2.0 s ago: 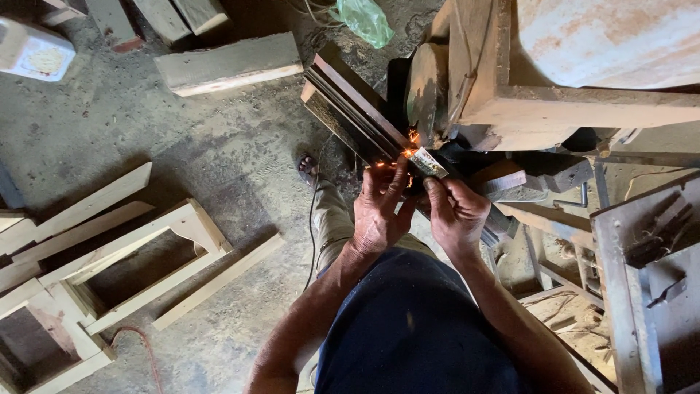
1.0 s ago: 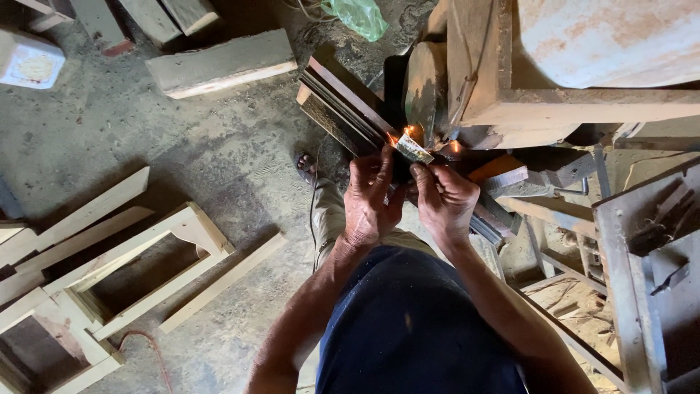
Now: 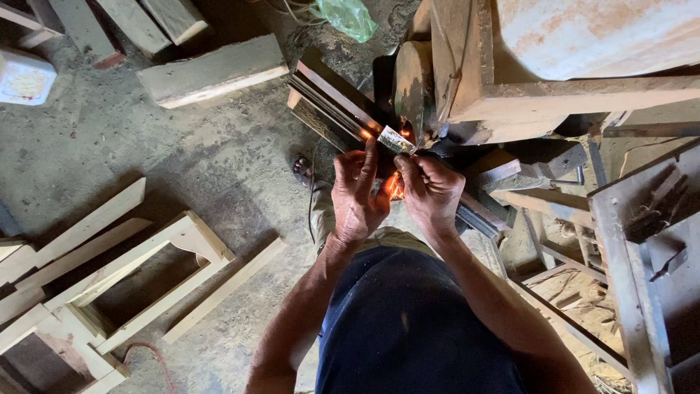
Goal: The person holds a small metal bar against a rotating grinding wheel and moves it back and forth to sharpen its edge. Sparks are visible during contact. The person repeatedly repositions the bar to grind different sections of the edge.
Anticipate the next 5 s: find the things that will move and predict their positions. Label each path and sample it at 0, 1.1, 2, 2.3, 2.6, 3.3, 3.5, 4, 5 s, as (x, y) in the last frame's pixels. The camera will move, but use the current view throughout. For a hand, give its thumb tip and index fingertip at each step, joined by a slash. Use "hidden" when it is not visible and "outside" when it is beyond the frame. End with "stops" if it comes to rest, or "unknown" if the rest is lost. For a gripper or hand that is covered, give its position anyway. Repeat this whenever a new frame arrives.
small flat metal blade: (393, 147) (404, 157) (419, 168) (419, 169) (418, 167) (406, 157) (403, 156) (398, 150) (394, 147)
left hand: (391, 176)/(375, 143) (399, 181)/(388, 152) (412, 192)/(401, 164) (412, 193)/(401, 163) (412, 193)/(401, 163) (403, 183)/(388, 152) (401, 182)/(386, 150) (397, 178)/(380, 146) (395, 172)/(376, 142)
right hand: (400, 158)/(399, 168) (412, 169)/(411, 176) (425, 179)/(424, 186) (427, 179)/(425, 187) (425, 178)/(424, 185) (416, 168)/(414, 176) (412, 165)/(411, 173) (404, 160)/(406, 167) (400, 157)/(400, 168)

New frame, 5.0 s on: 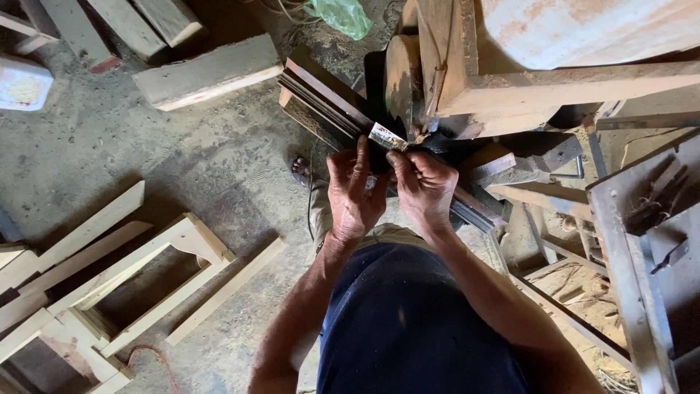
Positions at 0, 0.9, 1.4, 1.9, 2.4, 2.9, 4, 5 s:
small flat metal blade: (384, 143) (395, 153) (404, 159) (415, 207) (372, 292) (285, 360) (298, 346) (347, 277)
left hand: (386, 169)/(364, 138) (392, 177)/(376, 147) (402, 183)/(386, 154) (413, 229)/(400, 193) (365, 321)/(359, 331) (275, 359)/(300, 328) (283, 340)/(309, 316) (303, 308)/(344, 312)
right hand: (390, 154)/(390, 164) (407, 163)/(405, 171) (414, 169)/(412, 175) (418, 219)/(418, 240) (382, 316)/(408, 287) outside/(287, 390) (306, 367)/(289, 369) (369, 277)/(379, 246)

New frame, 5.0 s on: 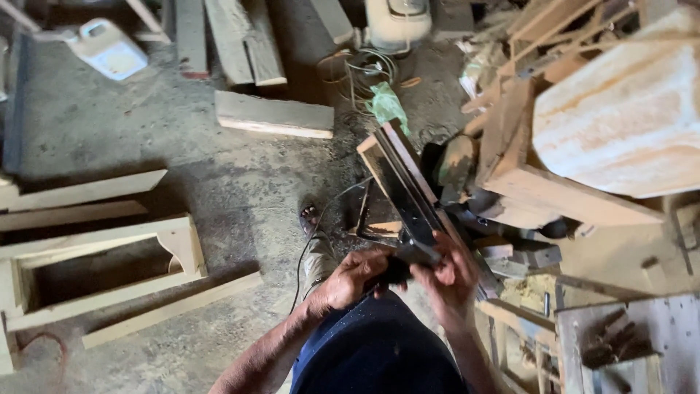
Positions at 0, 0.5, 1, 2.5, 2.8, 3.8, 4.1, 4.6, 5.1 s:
small flat metal blade: (410, 257) (426, 216) (439, 203) (441, 195) stops
left hand: (384, 260)/(404, 278) (424, 231)/(420, 200) (435, 219)/(433, 186) (443, 210)/(439, 177) (440, 215)/(440, 181) (442, 211)/(438, 178) (442, 210)/(438, 176) (440, 208)/(438, 177) (445, 211)/(443, 180)
right hand: (416, 271)/(436, 246) (424, 229)/(426, 237) (440, 218)/(438, 222) (441, 208)/(441, 211) stops

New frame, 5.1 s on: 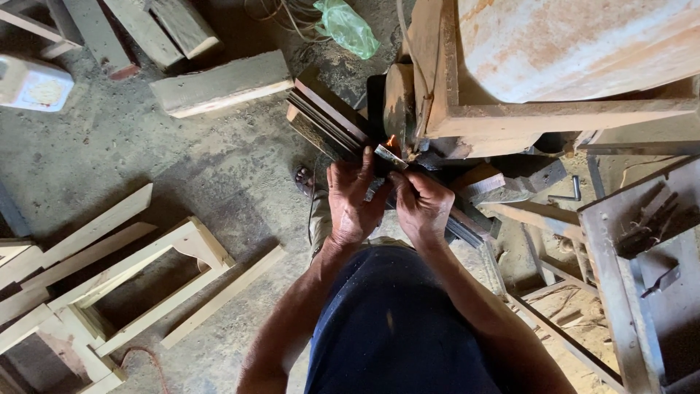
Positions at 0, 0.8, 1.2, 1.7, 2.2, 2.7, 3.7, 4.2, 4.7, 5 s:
small flat metal blade: (387, 164) (401, 173) (399, 175) (389, 167) (384, 162) (383, 162) (389, 165) (403, 176) (400, 312) (355, 345)
left hand: (393, 181)/(371, 150) (405, 192)/(385, 161) (401, 193)/(383, 162) (397, 187)/(373, 157) (390, 184)/(368, 152) (388, 181)/(367, 151) (395, 182)/(374, 152) (407, 194)/(388, 163) (374, 332)/(403, 313) (333, 329)/(369, 314)
right hand: (393, 175)/(392, 180) (411, 184)/(409, 191) (408, 186)/(406, 193) (396, 177)/(396, 184) (390, 171)/(392, 177) (391, 169)/(392, 182) (397, 173)/(395, 183) (410, 186)/(407, 193) (385, 352)/(397, 345) outside

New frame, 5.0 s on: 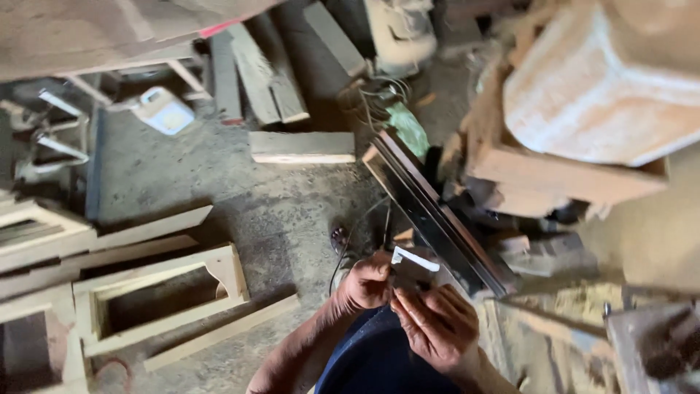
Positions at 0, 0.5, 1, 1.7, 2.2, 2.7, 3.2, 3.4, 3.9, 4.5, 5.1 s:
small flat metal blade: (412, 270) (380, 274) (399, 270) (371, 288) (375, 304) (311, 313) (215, 304) (195, 297) (197, 286) (240, 276) (337, 252)
left hand: (391, 270)/(420, 269) (362, 273)/(390, 271) (376, 276)/(405, 269) (352, 277)/(382, 287) (368, 288)/(384, 298) (311, 294)/(324, 301) (226, 291)/(243, 287) (205, 287)/(223, 282) (208, 282)/(222, 268) (247, 272)/(260, 260) (323, 266)/(336, 246)
right hand: (394, 303)/(398, 290) (370, 300)/(383, 280) (384, 287)/(394, 266) (360, 306)/(352, 300) (372, 332)/(376, 302) (304, 343)/(292, 323) (197, 340)/(199, 321) (184, 327)/(182, 311) (184, 306)/(180, 294) (231, 294)/(228, 282) (359, 241)/(353, 239)

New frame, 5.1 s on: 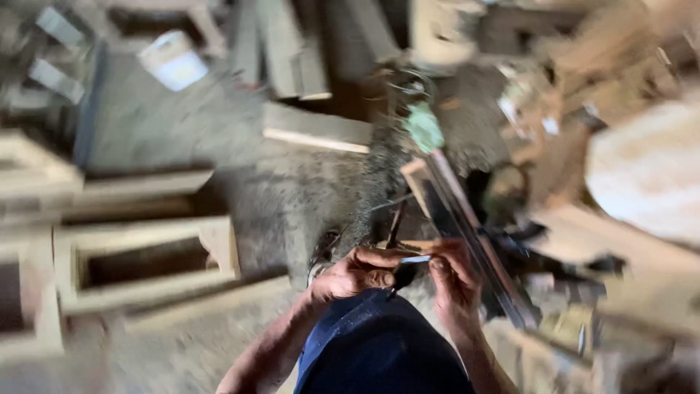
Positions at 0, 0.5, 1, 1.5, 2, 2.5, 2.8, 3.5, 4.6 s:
small flat metal blade: (410, 269) (478, 230) (503, 219) (496, 218) (496, 214) (496, 214) (501, 216) (504, 222) (499, 216)
left hand: (394, 282)/(409, 263) (469, 247)/(489, 212) (500, 230)/(509, 203) (497, 231)/(498, 208) (492, 229)/(496, 204) (497, 228)/(498, 202) (500, 230)/(502, 204) (503, 235)/(503, 213) (499, 231)/(498, 209)
right hand: (436, 263)/(427, 258) (472, 250)/(480, 248) (510, 230)/(510, 232) (504, 226)/(506, 232) (509, 226)/(505, 241) (504, 225)/(503, 243) (511, 224)/(505, 239) (515, 232)/(510, 244) (506, 225)/(508, 238)

